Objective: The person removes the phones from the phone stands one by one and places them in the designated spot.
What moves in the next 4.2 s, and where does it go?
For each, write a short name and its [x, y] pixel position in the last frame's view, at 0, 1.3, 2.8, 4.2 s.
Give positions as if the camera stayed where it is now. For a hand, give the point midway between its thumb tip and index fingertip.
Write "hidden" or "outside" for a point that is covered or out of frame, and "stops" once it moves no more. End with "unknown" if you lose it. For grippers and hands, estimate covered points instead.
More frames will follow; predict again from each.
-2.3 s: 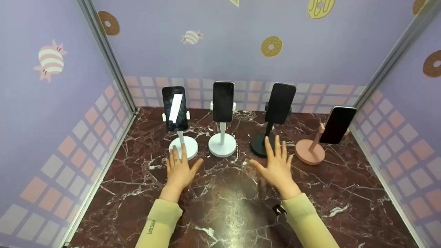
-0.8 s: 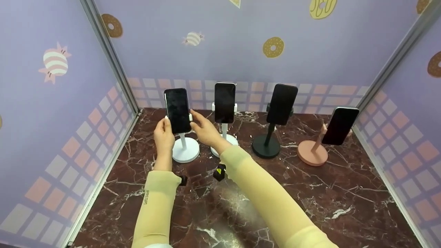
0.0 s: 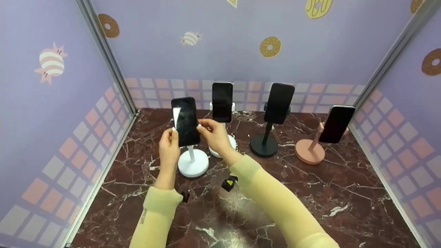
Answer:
black smartphone: [185, 121] [242, 137] [239, 142] [240, 142]
white phone stand: [192, 158] [236, 172] stops
left hand: [175, 127] [228, 142] stops
right hand: [195, 122] [250, 141] [226, 114] [231, 120]

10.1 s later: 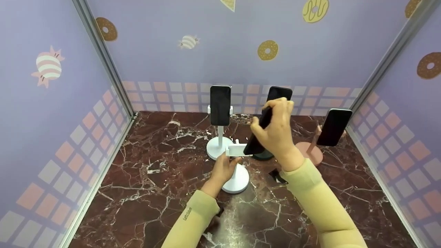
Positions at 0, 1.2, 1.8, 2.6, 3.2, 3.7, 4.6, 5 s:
black smartphone: [260, 132] [294, 169] [282, 193] [275, 196] stops
white phone stand: [236, 171] [175, 152] [162, 149] stops
left hand: [237, 153] [174, 135] [158, 130] stops
right hand: [258, 110] [289, 148] [273, 171] [263, 175] stops

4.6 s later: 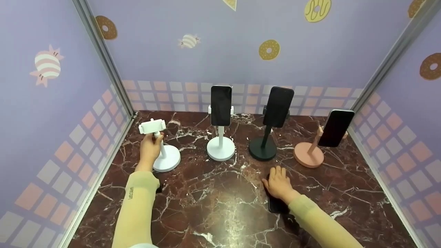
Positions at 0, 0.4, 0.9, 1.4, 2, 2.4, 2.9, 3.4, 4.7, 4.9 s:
black smartphone with pale edge: [220, 105] [220, 105] [220, 105] [220, 105] [220, 105] [220, 105] [221, 107] [228, 112] [240, 143] [240, 143]
white phone stand: [220, 142] [220, 142] [220, 142] [220, 142] [220, 142] [220, 142] [220, 143] [224, 149] [235, 177] [235, 177]
left hand: [159, 132] [159, 132] [157, 134] [165, 143] [197, 115] [205, 104] [209, 106] [215, 112] [227, 143] [227, 143]
right hand: [265, 174] [264, 174] [262, 173] [256, 160] [239, 123] [234, 108] [228, 107] [233, 111] [246, 142] [245, 142]

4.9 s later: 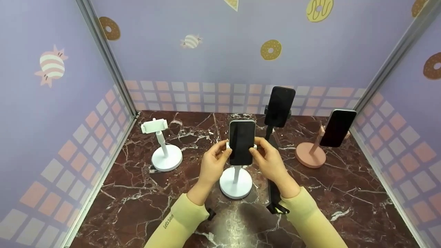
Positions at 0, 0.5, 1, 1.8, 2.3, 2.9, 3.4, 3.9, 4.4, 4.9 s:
right hand: [247, 142] [242, 121] [224, 121] [228, 124] [227, 127] stops

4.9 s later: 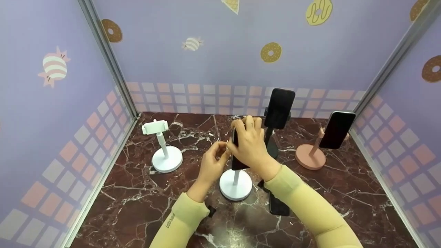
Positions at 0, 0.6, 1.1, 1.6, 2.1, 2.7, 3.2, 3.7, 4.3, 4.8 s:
black smartphone with pale edge: [238, 145] [237, 145] [235, 146] [235, 146] [236, 143] [238, 140] [256, 136] [276, 147] [300, 182] [306, 197]
white phone stand: [236, 178] [236, 178] [236, 178] [236, 178] [236, 178] [236, 177] [236, 176] [230, 170] [205, 146] [198, 144]
left hand: [229, 145] [229, 145] [228, 146] [227, 146] [227, 149] [241, 160] [242, 161] [234, 153] [208, 128] [198, 126]
right hand: [231, 129] [229, 130] [227, 131] [227, 130] [228, 128] [233, 123] [253, 118] [274, 130] [291, 164] [291, 177]

